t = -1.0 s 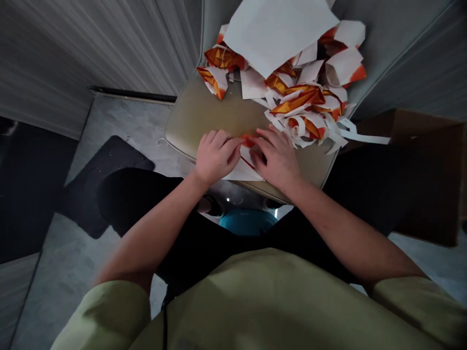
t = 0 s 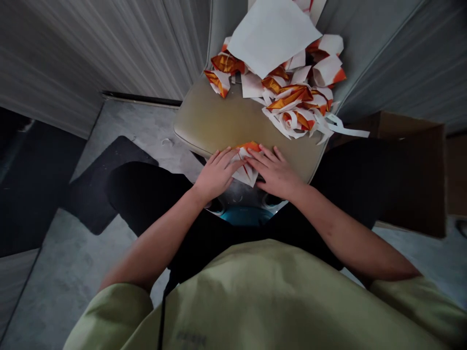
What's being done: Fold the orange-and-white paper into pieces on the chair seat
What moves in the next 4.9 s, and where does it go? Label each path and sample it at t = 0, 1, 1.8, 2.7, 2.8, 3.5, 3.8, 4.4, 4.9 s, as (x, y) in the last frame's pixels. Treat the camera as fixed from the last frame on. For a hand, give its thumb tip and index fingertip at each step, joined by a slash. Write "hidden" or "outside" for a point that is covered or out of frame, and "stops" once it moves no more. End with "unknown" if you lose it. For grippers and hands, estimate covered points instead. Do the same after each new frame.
orange-and-white folded paper: (246, 163) (246, 134) (242, 136) (243, 144) (244, 144) (239, 134) (239, 131) stops
left hand: (230, 173)/(245, 160) (238, 134)/(238, 118) (239, 147)/(243, 141) (236, 168)/(243, 153) (236, 167)/(244, 154) (237, 152)/(239, 145) (240, 148)/(239, 143) (235, 148)/(234, 147) (235, 145)/(233, 146)
right hand: (255, 181)/(242, 159) (255, 136)/(254, 122) (255, 145)/(243, 139) (255, 147)/(244, 147) (257, 146)/(245, 147) (247, 163)/(240, 147) (256, 148)/(250, 143) (256, 144)/(254, 145) (247, 151)/(247, 149)

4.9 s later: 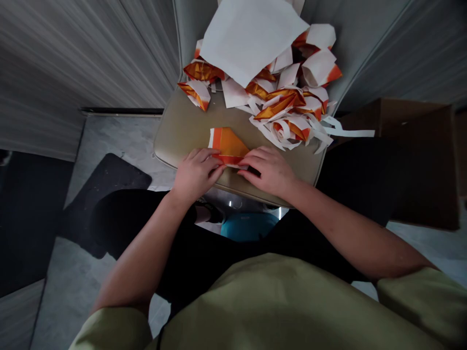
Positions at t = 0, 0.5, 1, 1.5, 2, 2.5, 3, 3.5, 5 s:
left hand: (224, 166)/(222, 164) (223, 164)/(221, 163) (218, 165)/(215, 163) (216, 163)/(215, 163) (215, 162)/(214, 163) (214, 161)/(213, 162) (210, 163)/(208, 163) (212, 165)/(211, 159) (238, 180)/(230, 159)
right hand: (238, 171)/(238, 167) (243, 165)/(240, 165) (242, 157)/(241, 162) (239, 149)/(239, 152) (236, 145)/(237, 148) (235, 144)/(237, 145) (235, 144)/(236, 145) (236, 143)/(236, 144) (238, 169)/(240, 149)

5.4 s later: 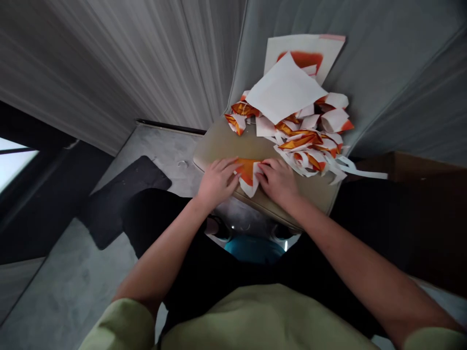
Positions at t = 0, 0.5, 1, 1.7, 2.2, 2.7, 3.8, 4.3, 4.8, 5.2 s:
orange-and-white folded paper: (248, 175) (254, 179) (254, 175) (255, 171) (253, 170) (257, 170) stops
left hand: (243, 176)/(245, 169) (247, 184)/(252, 175) (246, 190)/(245, 180) (243, 180)/(247, 176) (244, 179)/(249, 176) (246, 180)/(248, 177) (248, 183)/(247, 181) (248, 180)/(248, 181) (247, 178)/(248, 172) (246, 177)/(249, 172)
right hand: (257, 172)/(255, 167) (258, 170)/(252, 168) (260, 170)/(253, 169) (255, 179)/(253, 170) (255, 172)/(252, 170) (254, 195)/(251, 173) (271, 179)/(270, 176) (276, 173)/(277, 170) (264, 187)/(264, 177) (266, 188)/(266, 178)

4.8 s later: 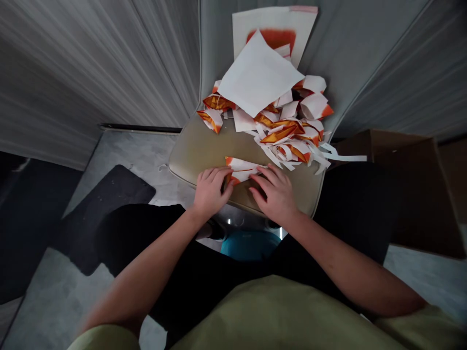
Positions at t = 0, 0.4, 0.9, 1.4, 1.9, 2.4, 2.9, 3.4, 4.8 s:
orange-and-white folded paper: (242, 170) (243, 170) (243, 170) (243, 171) (243, 170) (244, 169) (244, 171) (244, 170) (250, 191)
left hand: (232, 181)/(232, 173) (231, 179)/(234, 173) (232, 180)/(234, 175) (231, 180)/(234, 175) (231, 180)/(234, 175) (232, 181)/(234, 175) (230, 182)/(232, 178) (232, 183)/(234, 173) (236, 184)/(242, 175)
right hand: (251, 187)/(249, 176) (253, 188)/(252, 177) (246, 193)/(244, 179) (251, 191)/(250, 177) (261, 187)/(262, 174) (241, 197)/(241, 179) (258, 187)/(258, 172) (260, 185)/(262, 171) (264, 185)/(244, 179)

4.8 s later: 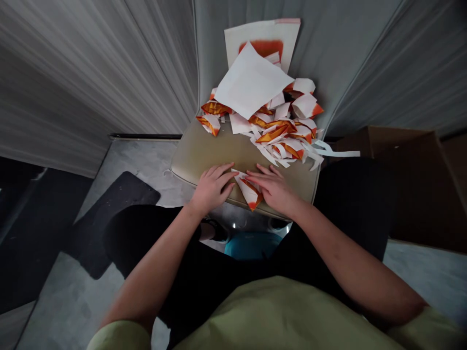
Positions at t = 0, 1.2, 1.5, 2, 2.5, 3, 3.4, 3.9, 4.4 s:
orange-and-white folded paper: (248, 189) (250, 178) (251, 177) (252, 177) (251, 177) (249, 177) (251, 175) (240, 180) (239, 176)
left hand: (234, 183)/(240, 174) (230, 180)/(233, 180) (233, 184)/(234, 181) (233, 182)/(233, 181) (230, 181)/(231, 181) (218, 172)/(226, 168) (256, 206)/(259, 192) (246, 196)/(243, 181) (236, 190)/(236, 185)
right hand: (261, 183)/(242, 177) (261, 180)/(256, 176) (262, 180)/(256, 176) (263, 180)/(257, 176) (263, 180)/(258, 176) (261, 180)/(256, 176) (261, 178)/(258, 162) (255, 185)/(248, 181) (249, 187)/(248, 188)

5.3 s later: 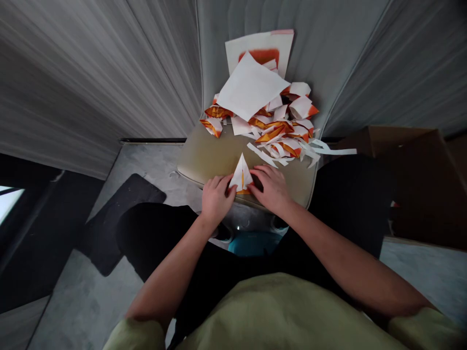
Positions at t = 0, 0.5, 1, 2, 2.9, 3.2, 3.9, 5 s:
orange-and-white folded paper: (242, 177) (245, 176) (248, 174) (240, 181) (236, 181) (234, 167) stops
left hand: (234, 185)/(233, 176) (235, 184)/(235, 179) (242, 190)/(236, 174) (222, 182)/(227, 176) (237, 197)/(241, 189) (219, 178)/(229, 174) (230, 178)/(223, 166) (225, 174)/(222, 170)
right hand: (249, 183)/(247, 173) (250, 183)/(249, 175) (253, 179)/(255, 171) (244, 197)/(244, 177) (244, 178)/(240, 178) (248, 174)/(245, 174) (245, 175)/(243, 177) (243, 173)/(243, 174)

